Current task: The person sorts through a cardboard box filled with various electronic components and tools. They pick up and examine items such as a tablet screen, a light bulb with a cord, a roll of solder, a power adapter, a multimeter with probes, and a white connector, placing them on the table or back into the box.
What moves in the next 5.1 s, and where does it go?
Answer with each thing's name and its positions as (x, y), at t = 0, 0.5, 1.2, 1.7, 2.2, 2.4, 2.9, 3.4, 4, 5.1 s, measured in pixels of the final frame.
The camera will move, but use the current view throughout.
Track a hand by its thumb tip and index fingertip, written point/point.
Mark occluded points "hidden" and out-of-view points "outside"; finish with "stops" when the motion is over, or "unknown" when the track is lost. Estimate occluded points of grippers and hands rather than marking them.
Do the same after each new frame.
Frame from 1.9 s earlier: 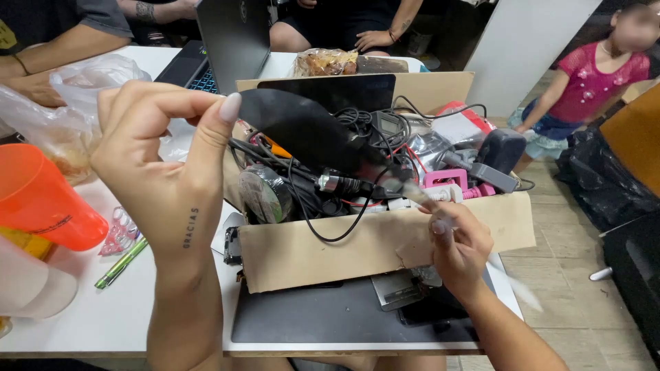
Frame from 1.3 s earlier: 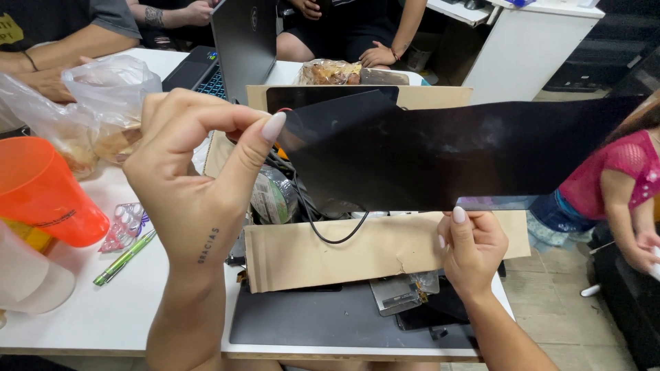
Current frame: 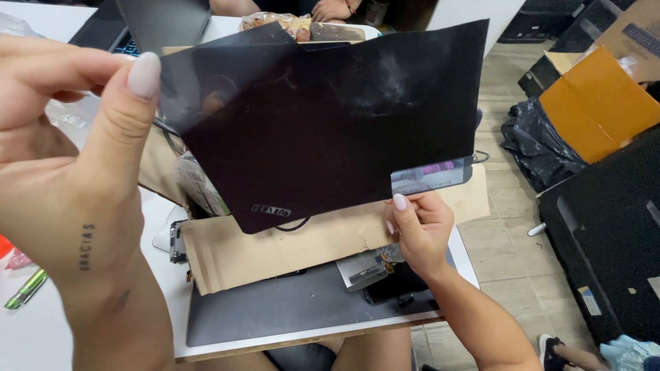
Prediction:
thin black screen film: (325, 124) (345, 157) (337, 180) (344, 161) (333, 180) (331, 185) (330, 184) (326, 181) (333, 191) outside
left hand: (169, 83)/(147, 91) (192, 179)/(167, 163) (248, 250)/(241, 263) (239, 258)/(239, 217) (217, 199)/(213, 186) (206, 184)/(209, 179) (200, 163)/(195, 166) (199, 163)/(192, 169) (210, 180)/(202, 195) outside
right hand: (398, 197)/(394, 210) (447, 188)/(434, 183) (438, 164)/(430, 159) (455, 174)/(444, 177) (448, 182)/(451, 214) (449, 185)/(446, 215) (449, 188)/(451, 216) (441, 182)/(449, 215) (463, 181)/(442, 191) (393, 182)/(388, 177)

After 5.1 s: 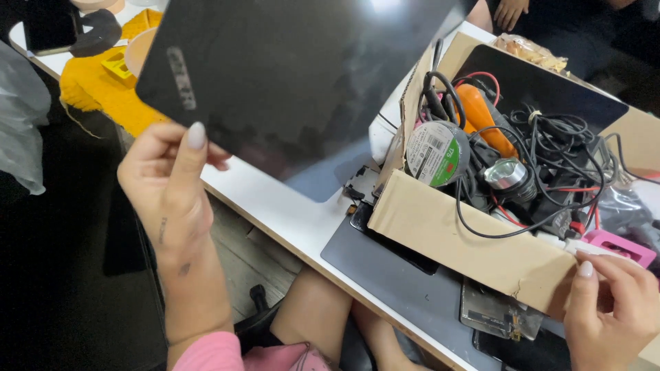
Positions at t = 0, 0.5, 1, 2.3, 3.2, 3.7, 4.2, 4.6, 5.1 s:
thin black screen film: (294, 72) (290, 168) (298, 170) (308, 170) stops
small round lamp with black cord: (509, 178) (509, 178) (509, 178) (503, 176) (634, 233) outside (592, 234) (553, 249) (405, 194)
left hand: (198, 128)/(197, 140) (239, 204)/(242, 207) (239, 207)/(237, 215) (486, 184)/(467, 196) (497, 223)/(500, 157) (524, 239)/(532, 186) (479, 195)/(498, 186) (513, 252)/(514, 191) (368, 193)/(334, 157)
right hand: (591, 261)/(586, 253) (577, 272)/(583, 257) (568, 262)/(576, 249) (494, 195)/(519, 163) outside/(598, 199) outside/(635, 196) (611, 267)/(574, 191) (550, 283)/(551, 210) (561, 246)/(524, 203)

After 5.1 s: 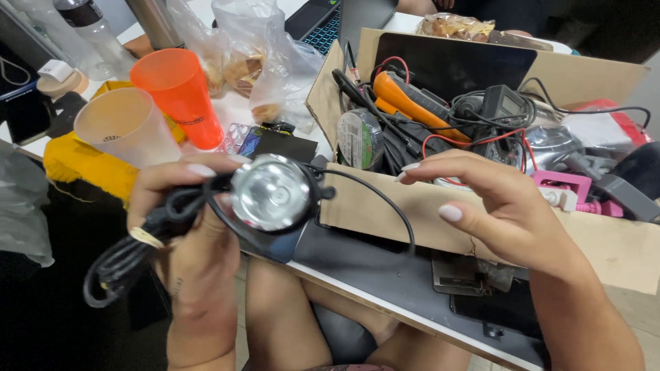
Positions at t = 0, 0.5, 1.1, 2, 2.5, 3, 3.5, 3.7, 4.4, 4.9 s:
small round lamp with black cord: (270, 194) (298, 191) (349, 225) (398, 211) (392, 231) (389, 237) (370, 262) (367, 265) (361, 247) (322, 292)
left hand: (226, 202)/(201, 179) (275, 200)/(257, 193) (332, 243)/(318, 231) (229, 219)/(235, 218) (234, 269)/(226, 260) (299, 310)/(300, 272) (287, 273)/(294, 261) (285, 275)/(292, 263) (267, 266)/(269, 272) (311, 233)/(301, 245)
right hand: (442, 204)/(412, 174) (393, 221)/(380, 197) (348, 245)/(341, 205) (406, 230)/(389, 177) (400, 252)/(392, 212) (386, 260)/(383, 223) (370, 283)/(374, 249) (363, 292)/(357, 249) (348, 261)/(336, 252) (334, 296)/(321, 282)

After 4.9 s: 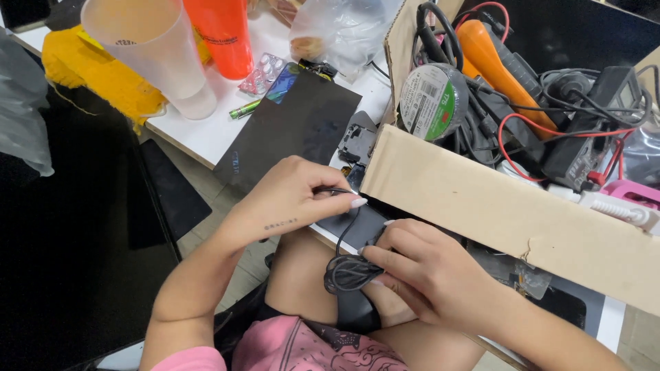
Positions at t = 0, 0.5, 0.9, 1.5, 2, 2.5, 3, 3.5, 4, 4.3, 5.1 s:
small round lamp with black cord: (361, 268) (406, 230) (407, 234) (391, 280) (407, 232) (423, 222) (417, 263) (402, 245) (408, 219) (394, 232) (396, 239)
left hand: (356, 201)/(341, 212) (404, 262)/(392, 237) (376, 251)/(380, 245) (371, 240)/(321, 224) (399, 278)/(396, 274) (379, 207)/(370, 242) (394, 222)/(360, 222) (403, 272)/(394, 251) (383, 252)/(370, 248) (388, 259)/(385, 250) (386, 264)/(373, 250)
right hand: (378, 278)/(362, 258) (396, 237)/(390, 227) (403, 232)/(391, 232) (409, 278)/(381, 278) (423, 233)/(424, 224) (412, 227)/(424, 227) (411, 266)/(420, 265) (424, 246)/(427, 244) (402, 234)/(408, 231) (411, 235)/(414, 232) (408, 246)/(413, 239)

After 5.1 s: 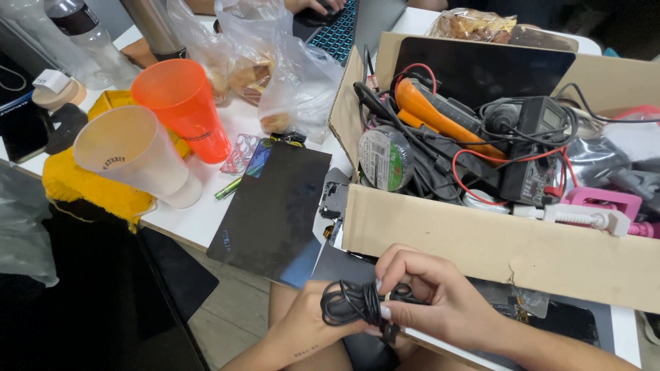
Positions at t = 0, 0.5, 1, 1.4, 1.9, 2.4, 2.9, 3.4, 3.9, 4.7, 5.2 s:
small round lamp with black cord: (371, 303) (361, 308) (366, 307) (257, 267) (308, 177) (313, 188) stops
black tape roll with green label: (386, 158) (386, 158) (386, 158) (386, 158) (386, 158) (386, 158) (382, 158) (384, 189) (340, 254) (243, 257) (244, 241)
black tape roll with green label: hidden hidden hidden hidden hidden hidden hidden hidden (369, 189) (374, 169) (378, 166)
left hand: (374, 324)/(360, 311) (348, 300)/(375, 286) (359, 293)/(374, 293) (259, 280)/(245, 246) (314, 185)/(302, 166) (312, 229)/(299, 196) (306, 228)/(290, 191) (323, 273)/(328, 246) (319, 268)/(326, 241) (232, 264)/(222, 248) (229, 244)/(219, 225)
right hand: (383, 309)/(387, 299) (379, 326)/(379, 321) (372, 321)/(376, 314) (392, 314)/(382, 284) (403, 279)/(402, 271) (410, 246)/(410, 239) (385, 176)/(407, 172) (406, 220)/(413, 194) (391, 278)/(370, 263) (377, 182)/(394, 152) (372, 176)/(394, 150)

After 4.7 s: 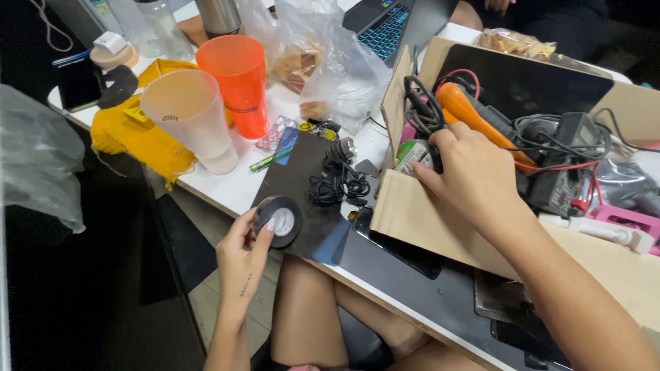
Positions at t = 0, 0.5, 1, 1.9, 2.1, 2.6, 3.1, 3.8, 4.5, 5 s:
black tape roll with green label: (277, 222) (278, 209) (272, 208) (279, 197) (279, 197) (279, 197) hidden hidden hidden hidden
black tape roll with green label: (415, 157) (417, 156) (421, 158) (339, 249) (304, 212) (287, 185) (282, 183) stops
black multimeter with probe leads: (564, 163) (564, 163) (564, 163) (564, 163) (564, 163) (564, 163) (564, 163) (564, 163) (575, 161) (643, 84)
left hand: (269, 225)/(261, 210) (268, 207)/(259, 190) (285, 230)/(255, 208) (350, 264)/(315, 237) (320, 229)/(279, 194) (303, 203)/(268, 164) (372, 190)/(362, 156) (536, 119)/(539, 106) (598, 121)/(568, 127) outside/(648, 38)
right hand: (416, 169)/(435, 144) (410, 164)/(433, 143) (415, 160)/(439, 160) (342, 249)/(356, 232) (362, 261)/(374, 214) (421, 305)/(424, 294) (537, 227)/(538, 235) (560, 212)/(563, 223) (571, 216)/(572, 225) (580, 218)/(581, 229)

